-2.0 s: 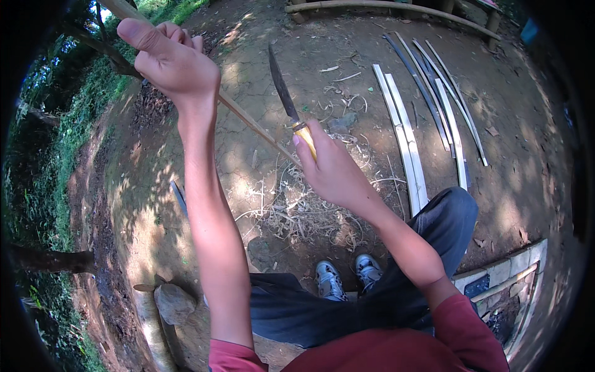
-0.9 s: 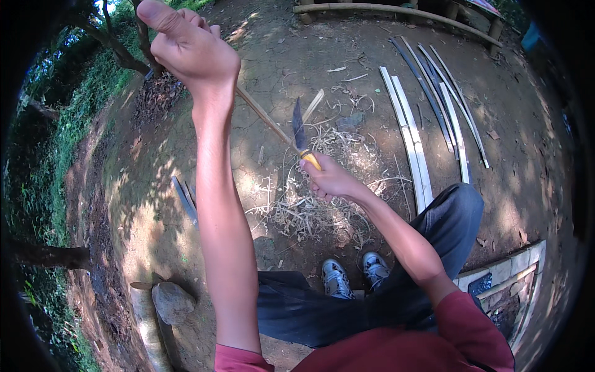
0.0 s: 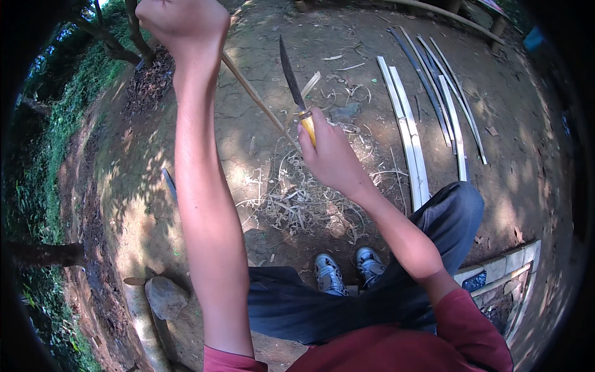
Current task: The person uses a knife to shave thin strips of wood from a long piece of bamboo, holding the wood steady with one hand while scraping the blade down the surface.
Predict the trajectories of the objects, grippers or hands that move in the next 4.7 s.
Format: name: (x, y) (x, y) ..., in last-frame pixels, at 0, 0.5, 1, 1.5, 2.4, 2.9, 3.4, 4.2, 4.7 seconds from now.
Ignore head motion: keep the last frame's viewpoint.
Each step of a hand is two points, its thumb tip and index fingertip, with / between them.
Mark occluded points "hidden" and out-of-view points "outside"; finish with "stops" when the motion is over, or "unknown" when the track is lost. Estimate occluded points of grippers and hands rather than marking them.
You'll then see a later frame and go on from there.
knife with yellow handle: (298, 98) (294, 139) (285, 118) (306, 98) (332, 127) (254, 171) (245, 193) (228, 217) (244, 204)
long wide bamboo slat: (237, 74) (237, 63) (235, 61) (259, 59) (200, 75) (185, 169) (190, 225) (195, 227) (203, 225)
right hand: (303, 131)/(310, 128) (292, 162)/(292, 165) (290, 151)/(295, 146) (310, 133)/(318, 130) (334, 150)/(339, 146) (267, 196)/(274, 183) (270, 219)/(278, 207) (259, 243)/(267, 226) (268, 231)/(278, 222)

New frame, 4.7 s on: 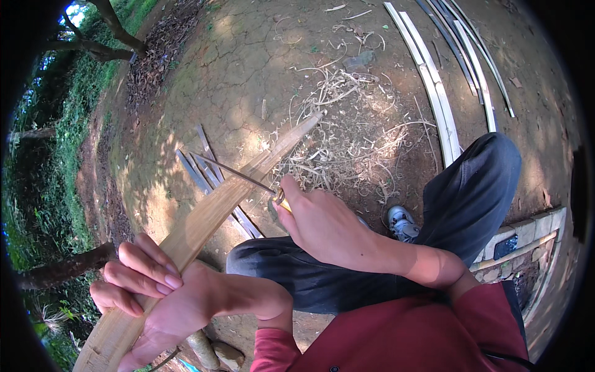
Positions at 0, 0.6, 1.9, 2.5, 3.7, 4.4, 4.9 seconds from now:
knife with yellow handle: (253, 182) (256, 172) (261, 174) (265, 153) (282, 149) (262, 164) (254, 172)
long wide bamboo slat: (203, 221) (200, 225) (207, 216) (206, 212) (209, 212) (209, 210) (206, 221)
left hand: outside/(137, 304) outside/(139, 307) outside/(152, 290) stops
right hand: (284, 209)/(295, 196) (290, 202)/(300, 186) (290, 197)/(299, 186) (289, 185)/(298, 173) (293, 171)/(303, 164) (289, 190)/(298, 180) (287, 198)/(297, 189)

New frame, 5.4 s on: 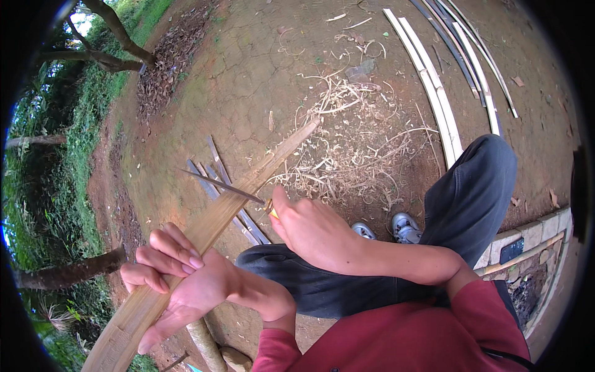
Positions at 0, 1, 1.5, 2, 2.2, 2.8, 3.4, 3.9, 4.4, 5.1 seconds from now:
knife with yellow handle: (242, 193) (277, 161) (272, 167) (275, 175) (267, 157) (280, 168) (251, 187) (252, 174) (264, 169) (292, 150)
long wide bamboo slat: (210, 221) (219, 205) (228, 205) (210, 223) (211, 222) (211, 216) (213, 214) (179, 210) (197, 200) (190, 189)
left hand: (149, 355)/(162, 283) (137, 356)/(154, 269) (148, 367)/(162, 274) (143, 360)/(159, 270) (153, 362)/(164, 270) (137, 355)/(157, 261) (136, 354)/(157, 263) (88, 333)/(122, 245) (84, 334)/(124, 235) (81, 325)/(116, 231)
right hand: (281, 209)/(292, 197) (300, 188)/(309, 180) (298, 191)/(306, 181) (297, 192)/(305, 181) (296, 193)/(305, 175) (299, 189)/(309, 179) (286, 216)/(296, 196) (282, 206)/(293, 195) (293, 196)/(302, 186) (306, 178)/(311, 168)

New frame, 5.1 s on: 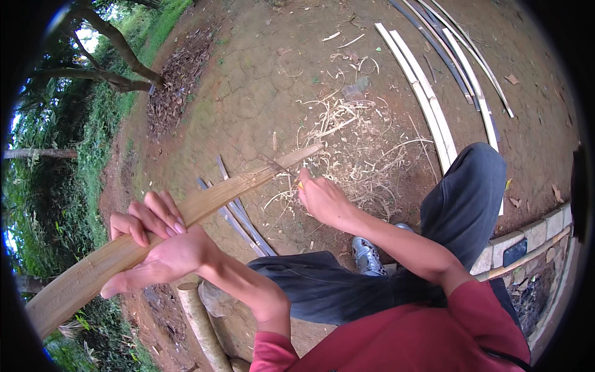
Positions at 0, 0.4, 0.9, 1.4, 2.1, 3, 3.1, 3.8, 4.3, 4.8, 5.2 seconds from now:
knife with yellow handle: (286, 171) (251, 187) (255, 197) (247, 207) (254, 202) (259, 201) (258, 198) (242, 186) (252, 183) (257, 193) (281, 196)
long wide bamboo slat: (198, 206) (205, 222) (204, 237) (200, 250) (200, 250) (202, 242) (197, 238) (219, 201) (202, 198) (192, 226) (196, 240)
left hand: (108, 303)/(143, 235) (123, 324)/(153, 259) (136, 333)/(161, 272) (140, 332)/(163, 278) (140, 334)/(162, 276) (136, 331)/(159, 274) (134, 325)/(156, 270) (104, 303)/(131, 241) (107, 295)/(135, 227) (98, 306)/(145, 246) (73, 313)/(133, 245)
right hand: (299, 195)/(304, 186) (272, 211)/(281, 197) (274, 215)/(279, 201) (275, 228)/(278, 219) (279, 223)/(281, 213) (282, 215)/(286, 205) (281, 215)/(284, 203) (271, 219)/(279, 213) (283, 219)/(289, 205) (286, 223)/(291, 201) (310, 222)/(321, 212)

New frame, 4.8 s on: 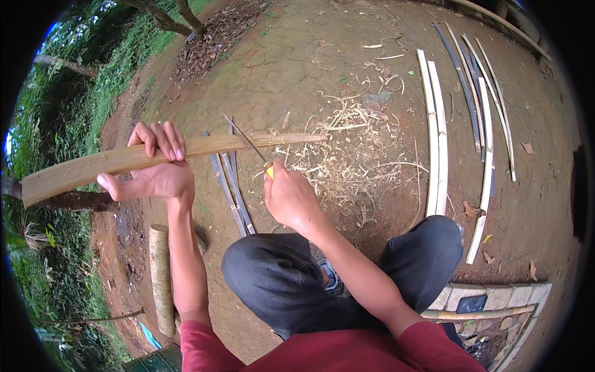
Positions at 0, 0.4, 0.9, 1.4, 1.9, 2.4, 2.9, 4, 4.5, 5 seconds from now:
knife with yellow handle: (255, 149) (273, 157) (286, 152) (251, 159) (274, 156) (287, 160) (297, 161) (268, 162) (272, 168) (314, 164)
long wide bamboo slat: (195, 146) (197, 151) (213, 142) (196, 154) (208, 167) (224, 171) (240, 166) (217, 164) (218, 165) (225, 165)
left hand: (91, 182)/(150, 150) (74, 170)/(145, 141) (128, 115)/(169, 138) (136, 134)/(158, 155) (143, 157)/(162, 177) (154, 164)/(175, 188) (163, 157)/(178, 182) (127, 167)/(165, 179) (126, 166)/(166, 177) (131, 165)/(168, 181)
right hand: (269, 182)/(281, 166) (289, 187)/(302, 183) (296, 180)/(310, 176) (275, 190)/(290, 182) (283, 186)/(294, 180) (302, 186)/(312, 182) (305, 190)/(316, 186) (286, 193)/(295, 188) (288, 196)/(298, 188) (329, 187)/(335, 183)

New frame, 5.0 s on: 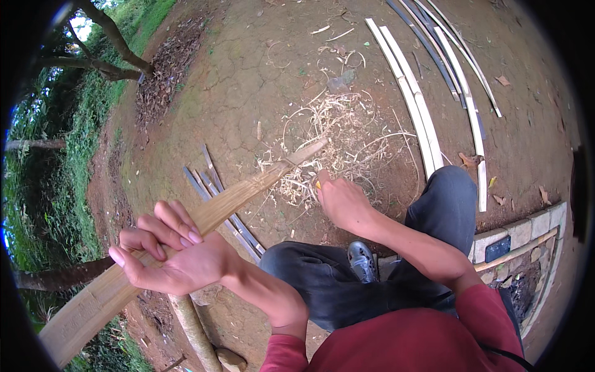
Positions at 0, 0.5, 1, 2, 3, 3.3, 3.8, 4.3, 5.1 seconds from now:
knife with yellow handle: (301, 169) (263, 179) (258, 184) (267, 185) (264, 180) (277, 175) (269, 175) stops
long wide bamboo slat: (208, 215) (211, 211) (217, 212) (218, 221) (202, 213) (206, 214) (203, 194) (201, 200) (210, 201)
left hand: (110, 252)/(155, 253) (116, 250)/(159, 256) (122, 250)/(162, 261) (138, 258)/(164, 266) (143, 235)/(159, 242) (151, 241)/(163, 246) (157, 213)/(168, 223) (157, 217)/(167, 226) (169, 219)/(174, 227)
right hand: (324, 188)/(329, 182) (294, 206)/(302, 194) (296, 211)/(303, 199) (297, 209)/(303, 194) (296, 206)/(301, 192) (305, 199)/(311, 188) (296, 201)/(298, 186) (289, 201)/(296, 190) (296, 198)/(301, 188)

